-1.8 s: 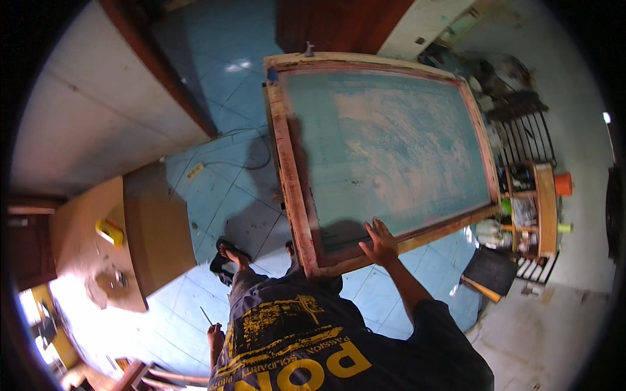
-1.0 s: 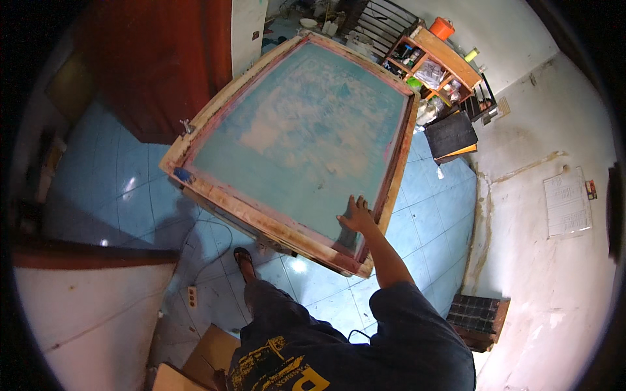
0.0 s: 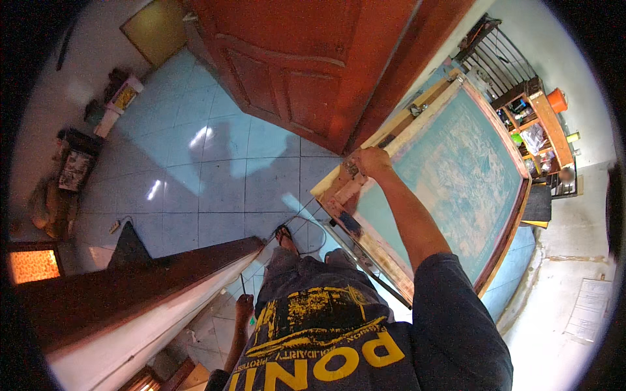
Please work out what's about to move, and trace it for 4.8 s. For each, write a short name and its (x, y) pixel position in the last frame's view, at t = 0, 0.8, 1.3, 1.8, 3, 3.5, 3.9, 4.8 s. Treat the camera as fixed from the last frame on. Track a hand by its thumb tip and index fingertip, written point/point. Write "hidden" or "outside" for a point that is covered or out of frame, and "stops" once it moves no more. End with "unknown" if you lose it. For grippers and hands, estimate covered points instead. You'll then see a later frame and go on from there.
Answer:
green-handled screwdriver: (246, 296) (248, 284) (244, 285) (245, 288) (248, 286) (252, 289) (243, 286) (240, 283)
left hand: (250, 298)/(249, 299) (249, 286)/(253, 286) (249, 284)/(251, 290) (253, 289)/(253, 292) (252, 287)/(254, 288) (257, 295)/(259, 291) (249, 290)/(251, 286) (247, 285)/(248, 289)
right hand: (352, 160)/(359, 158) (371, 174)/(374, 174) (366, 179)/(369, 177) (357, 163)/(368, 165) (359, 163)/(373, 164) (366, 167)/(372, 165) (366, 174)/(367, 165) (358, 172)/(360, 167)

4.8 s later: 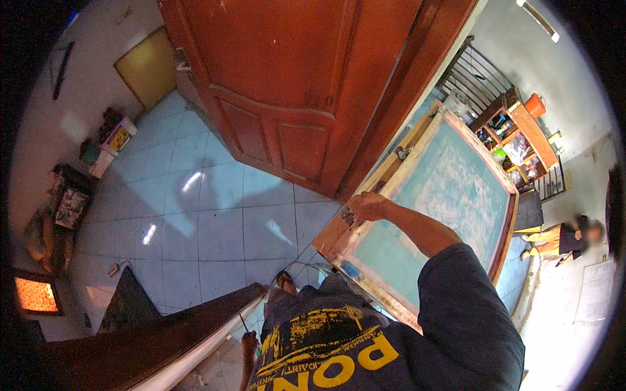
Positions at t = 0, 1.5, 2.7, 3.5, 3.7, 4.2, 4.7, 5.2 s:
green-handled screwdriver: (247, 332) (245, 294) (370, 295) (378, 264) (380, 255) (386, 230) (333, 274) (310, 292)
metal hinge clamp with wing screw: (349, 216) (348, 220) (350, 229) (343, 225) (346, 215) stops
left hand: (254, 334)/(255, 337) (253, 299)/(251, 304) (336, 230)/(350, 217) (331, 222)/(333, 204) (341, 215)/(343, 201) (378, 198)/(384, 188) (383, 162)/(380, 162) (377, 167)/(375, 162)
right hand: (349, 221)/(351, 215) (348, 229)/(357, 220) (367, 297)/(371, 284) (352, 285)/(370, 275) (353, 240)/(362, 234) (388, 230)/(383, 227) (347, 281)/(340, 276) (316, 290)/(309, 286)

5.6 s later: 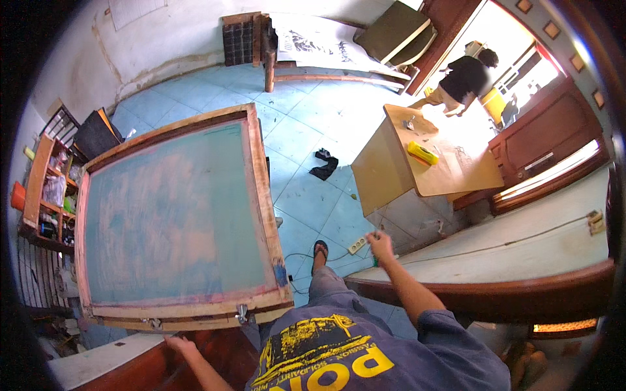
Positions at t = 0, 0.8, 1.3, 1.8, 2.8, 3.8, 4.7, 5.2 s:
green-handled screwdriver: (377, 240) (433, 143) (426, 144) (369, 179) (297, 252) (235, 274) hidden hidden
left hand: (162, 332)/(166, 330) (189, 295)/(184, 302) (195, 302)/(193, 311) (214, 337)/(206, 336) (154, 318)/(148, 320) (161, 313)/(153, 315) (172, 307)/(163, 310) (178, 307)/(162, 312)
right hand: (366, 234)/(367, 238) (429, 147)/(432, 146) (426, 148)/(428, 149) (362, 179)/(361, 176) (292, 263)/(290, 260) (242, 279)/(243, 273) (150, 316)/(147, 305) (157, 318)/(149, 321)

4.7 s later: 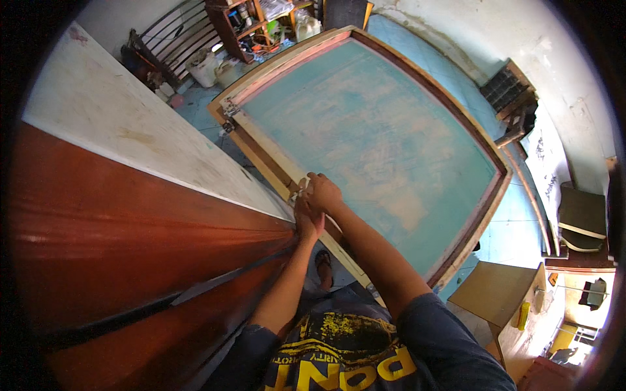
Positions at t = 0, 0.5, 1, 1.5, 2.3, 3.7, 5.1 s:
right hand: (304, 191)/(310, 180) (306, 199)/(294, 191) (303, 192)/(299, 188) (301, 198)/(303, 189) (305, 192)/(303, 186) (297, 195)/(308, 191) (308, 187)/(318, 185)

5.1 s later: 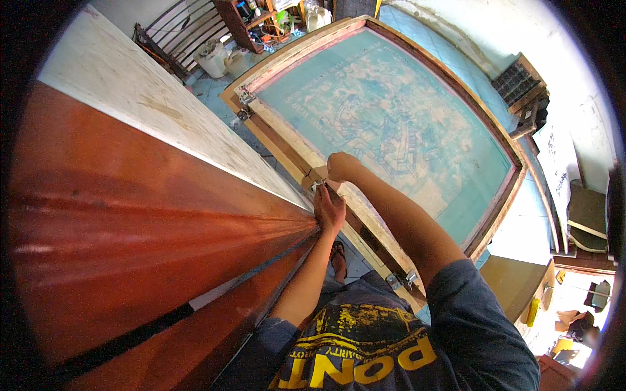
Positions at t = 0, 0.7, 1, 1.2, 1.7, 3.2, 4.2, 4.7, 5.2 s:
left hand: (343, 198)/(321, 183) (335, 195)/(314, 184) (338, 197)/(323, 183) (338, 198)/(323, 184) (334, 195)/(320, 185) (341, 196)/(336, 186) (339, 198)/(328, 184) (338, 197)/(322, 181) (340, 198)/(320, 183)
right hand: (327, 176)/(336, 175) (316, 185)/(318, 174) (310, 181)/(328, 182) (313, 187)/(320, 182) (312, 179)/(328, 181) (308, 186)/(324, 185) (316, 184)/(321, 177) (309, 177)/(327, 176) (315, 177)/(317, 169)

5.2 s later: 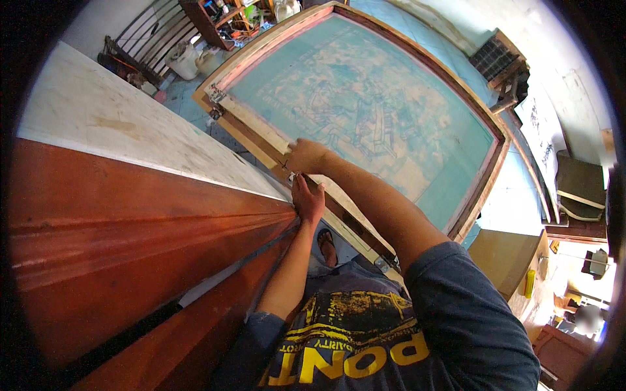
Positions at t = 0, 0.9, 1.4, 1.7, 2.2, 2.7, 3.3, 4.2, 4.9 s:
right hand: (292, 168)/(293, 159) (292, 172)/(299, 163) (297, 164)/(302, 153) (293, 174)/(302, 169) (295, 176)/(310, 159) (301, 153)/(306, 147) (304, 169)/(306, 166) (293, 180)/(296, 171) (293, 177)/(293, 169)

